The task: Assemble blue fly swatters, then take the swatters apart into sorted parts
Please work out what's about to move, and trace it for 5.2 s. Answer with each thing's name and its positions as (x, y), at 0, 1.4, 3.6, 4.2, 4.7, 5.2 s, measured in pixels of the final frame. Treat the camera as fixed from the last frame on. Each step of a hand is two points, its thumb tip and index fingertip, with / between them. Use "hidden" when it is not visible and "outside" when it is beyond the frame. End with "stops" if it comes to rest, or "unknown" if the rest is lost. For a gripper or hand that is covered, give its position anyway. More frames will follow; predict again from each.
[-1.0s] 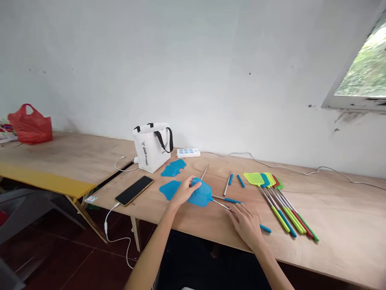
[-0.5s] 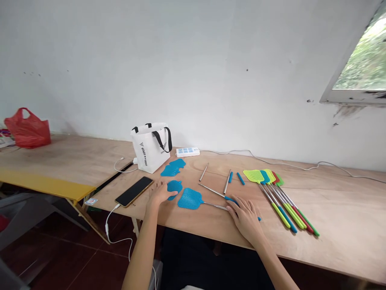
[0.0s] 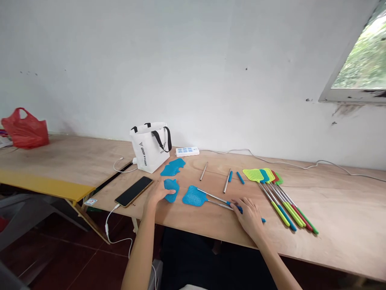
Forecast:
blue mesh swatter head: hidden (187, 179) (212, 194) (195, 186) (194, 188) (194, 188)
telescopic rod with blue grip: (221, 200) (226, 192) (250, 214) (231, 200) (231, 203) (228, 201)
right hand: (233, 204)/(232, 204) (241, 201)/(237, 201) (237, 208)/(231, 207) (236, 204)/(231, 196) (238, 208)/(230, 204) (236, 208)/(231, 208)

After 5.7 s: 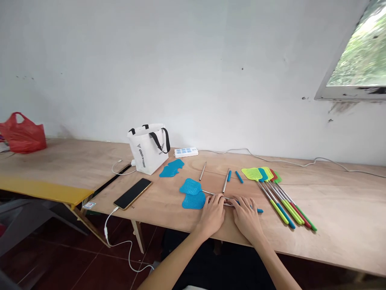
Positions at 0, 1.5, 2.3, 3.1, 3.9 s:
blue mesh swatter head: (191, 188) (191, 188) (191, 188) (188, 189) (188, 172)
left hand: (223, 208)/(228, 205) (229, 211)/(227, 211) (228, 211)/(226, 211) (228, 211)/(228, 212) (210, 181)/(216, 184)
right hand: (238, 209)/(229, 202) (230, 208)/(228, 210) (230, 208)/(228, 212) (234, 206)/(228, 207) (235, 203)/(230, 202)

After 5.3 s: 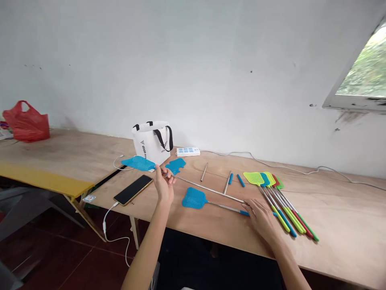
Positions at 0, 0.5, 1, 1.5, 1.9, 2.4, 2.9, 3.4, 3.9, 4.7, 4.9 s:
blue mesh swatter head: (139, 164) (133, 164) (191, 184) (172, 172) (156, 168) (157, 167) (181, 171) (193, 177) (146, 163) (144, 162) (144, 166)
telescopic rod with blue grip: (217, 193) (213, 192) (239, 208) (209, 194) (195, 185) (196, 187) (221, 199) (232, 204) (227, 189) stops
short metal rod: (227, 183) (227, 183) (227, 183) (227, 183) (225, 182) (216, 178) (237, 183) stops
left hand: (157, 162)/(165, 173) (152, 163)/(164, 171) (214, 187)/(227, 197) (191, 176)/(198, 187) (174, 168)/(181, 178) (176, 168)/(183, 178) (203, 178)/(209, 189) (215, 186)/(220, 197) (167, 161)/(171, 172) (166, 164)/(176, 170) (168, 168)/(179, 173)
right hand: (245, 205)/(243, 207) (244, 206)/(240, 205) (237, 207)/(232, 207) (238, 198)/(234, 200) (223, 196)/(222, 190) (218, 191)/(214, 183) (230, 203)/(224, 200) (232, 209)/(228, 208) (267, 203)/(264, 202) (268, 205)/(266, 204) (269, 207)/(266, 205)

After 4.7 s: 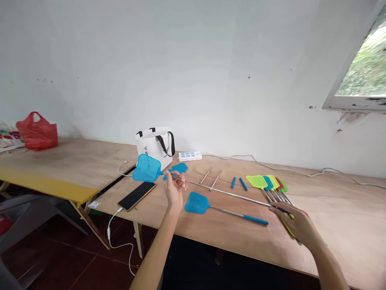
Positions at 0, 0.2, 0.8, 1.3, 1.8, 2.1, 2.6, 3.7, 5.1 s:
blue mesh swatter head: (147, 168) (146, 172) (187, 190) (196, 188) (202, 193) (201, 196) (201, 196) (196, 196) (176, 175)
telescopic rod with blue grip: (229, 194) (229, 196) (233, 211) (237, 208) (238, 206) (237, 208) (237, 208) (239, 211) (230, 202)
left hand: (168, 169)/(178, 175) (170, 173)/(181, 178) (215, 195)/(227, 204) (235, 208)/(239, 209) (245, 226)/(250, 228) (246, 227)/(249, 232) (247, 230)/(249, 234) (235, 207)/(243, 224) (205, 183)/(213, 194)
right hand: (272, 208)/(270, 207) (273, 211)/(270, 209) (239, 214)/(235, 216) (240, 211)/(236, 211) (249, 214)/(242, 212) (247, 214)/(241, 215) (245, 213)/(238, 210) (244, 213)/(239, 212) (242, 212)/(240, 214)

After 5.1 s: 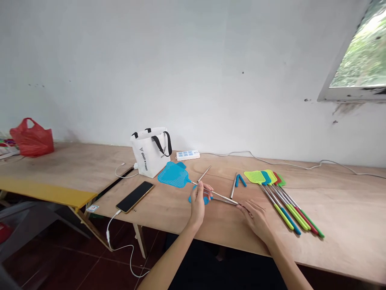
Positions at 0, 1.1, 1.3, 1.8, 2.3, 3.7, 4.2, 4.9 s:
blue mesh swatter head: (174, 175) (128, 171) (134, 173) (128, 177) (127, 176) (187, 184) (186, 190) (187, 190)
telescopic rod with blue grip: (228, 199) (217, 193) (220, 195) (215, 195) (209, 196) (227, 211) stops
left hand: (202, 181)/(210, 191) (153, 171)/(163, 180) (158, 173)/(169, 181) (152, 178)/(166, 184) (156, 179)/(168, 183) (212, 195)/(225, 201) (207, 196)/(214, 196) (203, 190)/(206, 193)
right hand: (240, 208)/(238, 210) (258, 207)/(255, 207) (258, 208)/(257, 208) (255, 207)/(253, 206) (241, 204)/(242, 209) (226, 213)/(226, 213) (225, 215)/(226, 211) (224, 213)/(227, 214)

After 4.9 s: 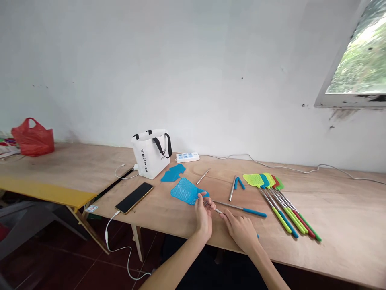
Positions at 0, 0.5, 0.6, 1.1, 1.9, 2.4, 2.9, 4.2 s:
blue mesh swatter head: (186, 192) (168, 179) (167, 179) (152, 178) (143, 182) (147, 185) (180, 188) (196, 187)
telescopic rod with blue grip: (225, 216) (221, 206) (223, 206) (226, 199) (222, 200) (219, 203) (221, 221) (232, 212)
left hand: (202, 192)/(205, 196) (186, 179)/(191, 187) (182, 177)/(187, 184) (171, 174)/(176, 179) (152, 180)/(165, 186) (158, 185)/(171, 194) (187, 190)/(197, 204) (215, 192)/(227, 200)
right hand: (222, 216)/(225, 217) (229, 213)/(231, 216) (236, 212)/(237, 218) (264, 211)/(263, 214) (260, 209)/(260, 213) (245, 209)/(246, 215) (217, 219)/(219, 226) (229, 212)/(233, 220)

